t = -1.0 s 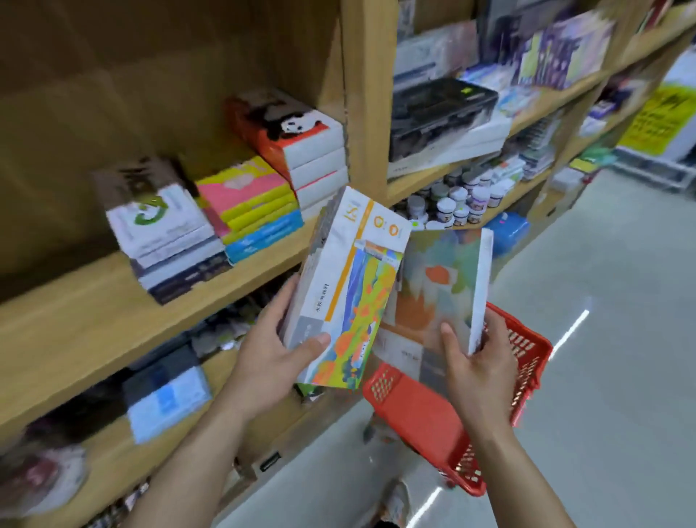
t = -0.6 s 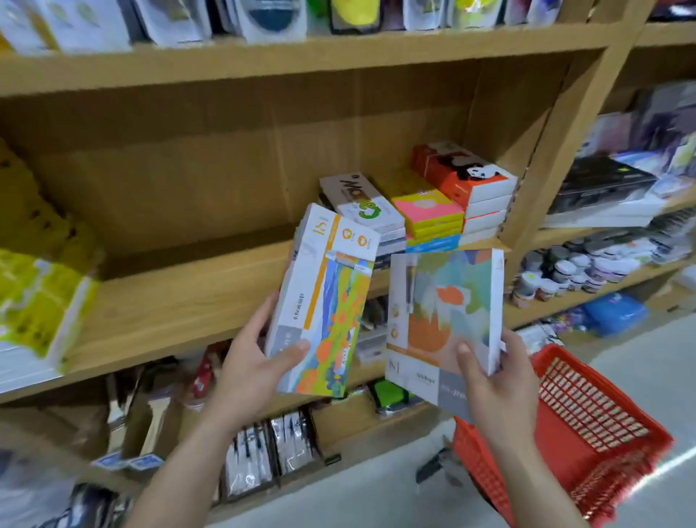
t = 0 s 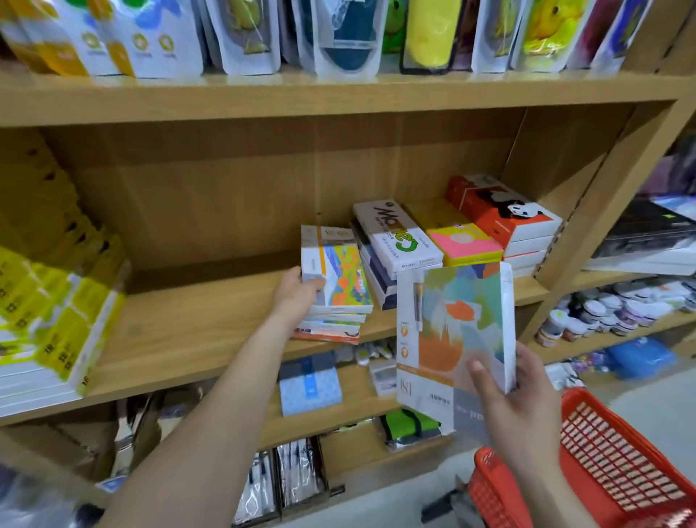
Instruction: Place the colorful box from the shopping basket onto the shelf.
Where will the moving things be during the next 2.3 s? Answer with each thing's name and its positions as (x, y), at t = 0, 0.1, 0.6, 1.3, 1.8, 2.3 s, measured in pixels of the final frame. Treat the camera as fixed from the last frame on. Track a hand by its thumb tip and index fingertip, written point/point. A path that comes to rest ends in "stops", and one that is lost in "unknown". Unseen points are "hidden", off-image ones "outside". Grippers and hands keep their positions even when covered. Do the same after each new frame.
stack of narrow colorful boxes: (333, 279) (334, 280) (344, 260) stops
wide flat box with orange and teal artwork: (455, 345) (457, 341) (471, 361) (301, 364) (206, 355) (218, 331)
left hand: (322, 281)/(323, 275) (325, 286)/(324, 277) (349, 310)/(321, 267) (251, 346)/(239, 339) (165, 384)/(179, 385) (215, 381)/(201, 344)
right hand: (474, 362)/(489, 347) (479, 359)/(493, 343) (492, 382)/(506, 363) (333, 350)/(328, 320) (249, 364)/(253, 334) (261, 306)/(259, 297)

